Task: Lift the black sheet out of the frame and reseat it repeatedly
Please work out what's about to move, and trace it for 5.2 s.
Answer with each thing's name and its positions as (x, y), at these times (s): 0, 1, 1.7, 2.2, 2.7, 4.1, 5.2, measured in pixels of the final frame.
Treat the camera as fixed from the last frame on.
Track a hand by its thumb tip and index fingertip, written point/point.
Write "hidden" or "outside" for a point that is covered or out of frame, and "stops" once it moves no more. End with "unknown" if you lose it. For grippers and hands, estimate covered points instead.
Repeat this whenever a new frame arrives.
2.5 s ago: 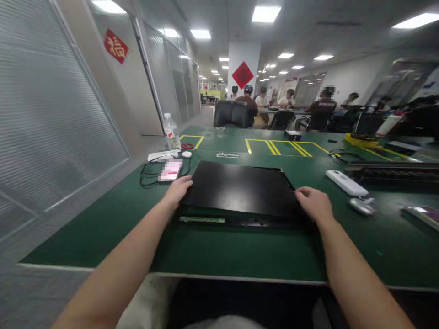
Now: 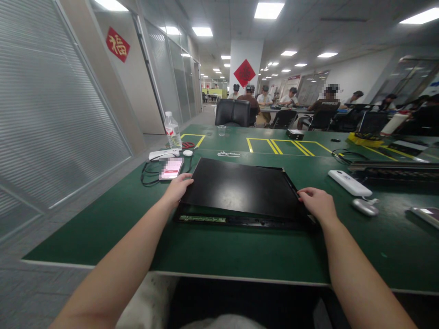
left hand: (194, 181)/(196, 176) (195, 189)/(195, 184) (193, 189)/(196, 186) (193, 189)/(195, 188) (192, 189)/(194, 186) (192, 188)/(194, 182) (187, 189)/(186, 193)

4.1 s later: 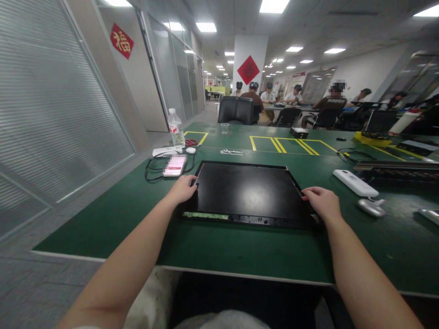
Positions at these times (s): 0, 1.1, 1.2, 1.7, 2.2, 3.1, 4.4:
left hand: (196, 186)/(198, 180) (191, 187)/(190, 190) (190, 185)/(190, 189) (192, 181)/(190, 182) (197, 177)/(192, 177) (201, 177)/(194, 171) (203, 170)/(203, 170)

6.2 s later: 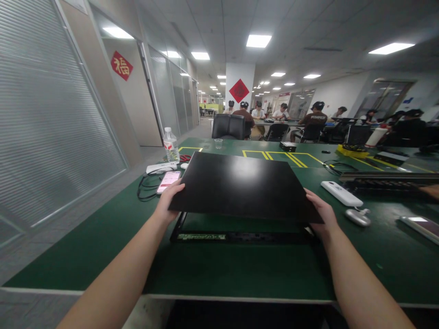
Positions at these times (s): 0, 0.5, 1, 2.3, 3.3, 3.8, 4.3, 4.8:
black rectangular sheet: (244, 186) (253, 188) (303, 180) (326, 189) (320, 187) stops
left hand: (188, 185)/(192, 177) (193, 186)/(196, 185) (199, 204)/(201, 203) (201, 208)/(202, 207) stops
right hand: (305, 195)/(299, 188) (320, 198)/(314, 186) (326, 198)/(336, 187) (330, 201)/(360, 200) (319, 201)/(337, 200) (316, 200)/(333, 198) (315, 198)/(333, 196) (314, 197)/(332, 195)

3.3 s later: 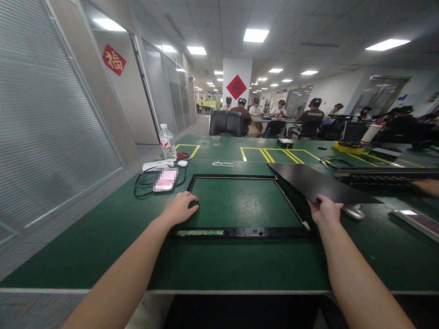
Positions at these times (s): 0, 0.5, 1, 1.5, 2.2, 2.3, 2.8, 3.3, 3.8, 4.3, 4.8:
black rectangular sheet: (317, 183) (317, 182) (316, 182) (316, 182) (315, 181) (316, 181) (310, 178) (277, 176) (244, 185) (225, 184) (227, 187)
left hand: (198, 206)/(199, 203) (198, 206)/(199, 202) (198, 206)/(199, 202) (198, 206)/(199, 202) (198, 206)/(200, 203) (198, 206)/(200, 203) (198, 204)/(200, 202) (195, 193)/(196, 189) (188, 185)/(195, 181) (174, 178)/(178, 169) (179, 180)/(183, 171)
right hand: (315, 196)/(334, 195) (313, 195)/(329, 193) (312, 193)/(329, 192) (311, 192)/(329, 190) (310, 192)/(328, 190) (311, 192)/(329, 189) (315, 191)/(330, 186) (321, 194)/(324, 191) (314, 193)/(305, 179) (291, 199)/(283, 190) (295, 199)/(299, 184)

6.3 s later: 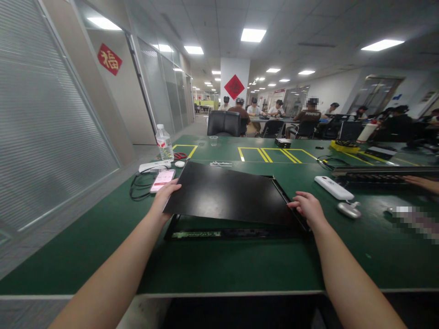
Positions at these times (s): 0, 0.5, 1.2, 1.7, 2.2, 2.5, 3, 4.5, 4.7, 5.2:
left hand: (182, 186)/(183, 179) (186, 188)/(186, 181) (189, 190)/(189, 184) (190, 192)/(191, 184) (189, 192)/(191, 184) (189, 193)/(191, 186) (189, 193)/(190, 186) stops
right hand: (293, 198)/(294, 193) (295, 197)/(296, 193) (295, 200)/(296, 195) (295, 200)/(294, 196) (295, 201)/(292, 198) (295, 201)/(292, 199) stops

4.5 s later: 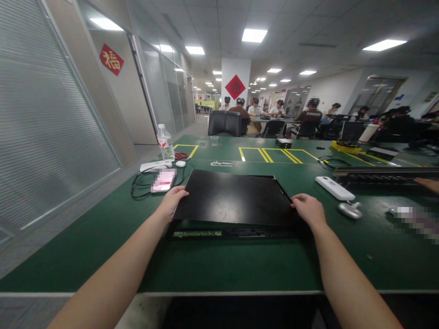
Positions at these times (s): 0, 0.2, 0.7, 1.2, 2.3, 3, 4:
left hand: (190, 194)/(188, 188) (190, 194)/(188, 189) (190, 194)/(188, 188) (190, 195)/(190, 189) (189, 195)/(192, 186) (191, 194)/(191, 186) (190, 200)/(193, 198)

